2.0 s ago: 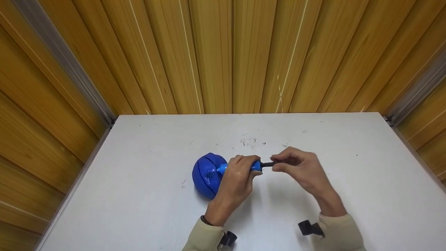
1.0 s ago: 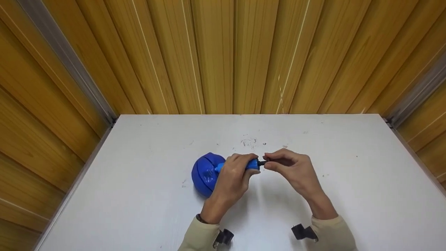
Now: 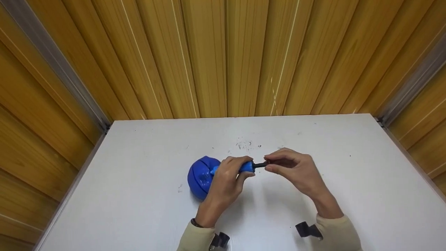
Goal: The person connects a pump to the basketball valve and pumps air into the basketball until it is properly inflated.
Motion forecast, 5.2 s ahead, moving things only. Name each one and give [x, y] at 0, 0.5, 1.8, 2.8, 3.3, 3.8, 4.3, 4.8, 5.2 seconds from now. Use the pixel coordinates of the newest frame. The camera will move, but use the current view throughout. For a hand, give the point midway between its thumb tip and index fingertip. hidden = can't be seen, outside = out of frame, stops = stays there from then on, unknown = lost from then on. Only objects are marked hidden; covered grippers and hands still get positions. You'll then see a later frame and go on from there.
right hand: [272, 166] [275, 166] [291, 161] [282, 163] [284, 163] [272, 165] [299, 159] [268, 168] [295, 159]

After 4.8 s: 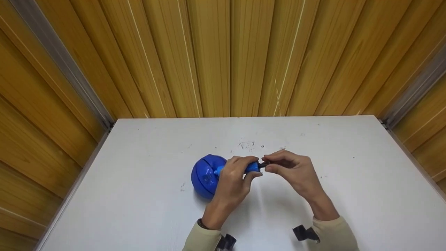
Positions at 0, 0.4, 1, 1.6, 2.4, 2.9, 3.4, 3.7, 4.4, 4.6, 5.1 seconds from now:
small blue basketball: [211, 177] [211, 177] [211, 177] [211, 177] [211, 177] [214, 177] [217, 175] [219, 174] [223, 174] stops
blue hand pump with black plunger: [242, 168] [241, 165] [249, 165] [244, 165] [242, 165] [250, 167] [254, 165] [257, 168] [265, 167] stops
left hand: [264, 168] [261, 165] [268, 165] [264, 164] [263, 165] [267, 167] [263, 168] [264, 170] [257, 172] [258, 173] [247, 171]
right hand: [271, 167] [298, 158] [281, 161] [272, 163] [276, 163] [276, 163] [280, 162] [274, 169] [280, 169] [276, 172] [277, 170]

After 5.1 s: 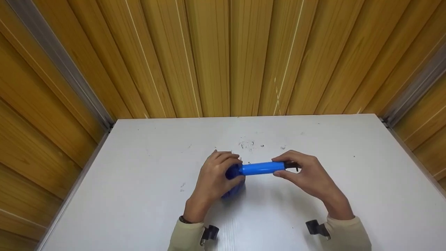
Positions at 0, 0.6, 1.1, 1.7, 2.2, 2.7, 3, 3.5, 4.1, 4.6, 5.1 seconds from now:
blue hand pump with black plunger: [268, 167] [269, 166] [269, 166] [270, 166] [271, 166] [273, 166] [273, 166] [274, 167] stops
right hand: [277, 171] [279, 168] [279, 168] [280, 168] [281, 167] [283, 168] [283, 168] [285, 168] stops

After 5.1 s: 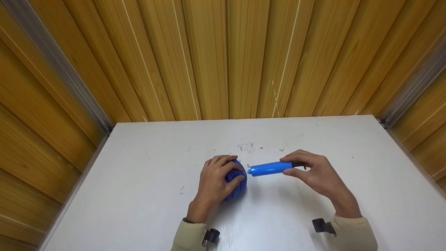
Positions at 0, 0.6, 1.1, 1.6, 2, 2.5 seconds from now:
blue hand pump with black plunger: [276, 167] [279, 167] [293, 153] [290, 144] [284, 149] [280, 154]
right hand: [286, 169] [289, 168] [304, 155] [301, 146] [294, 152] [288, 158]

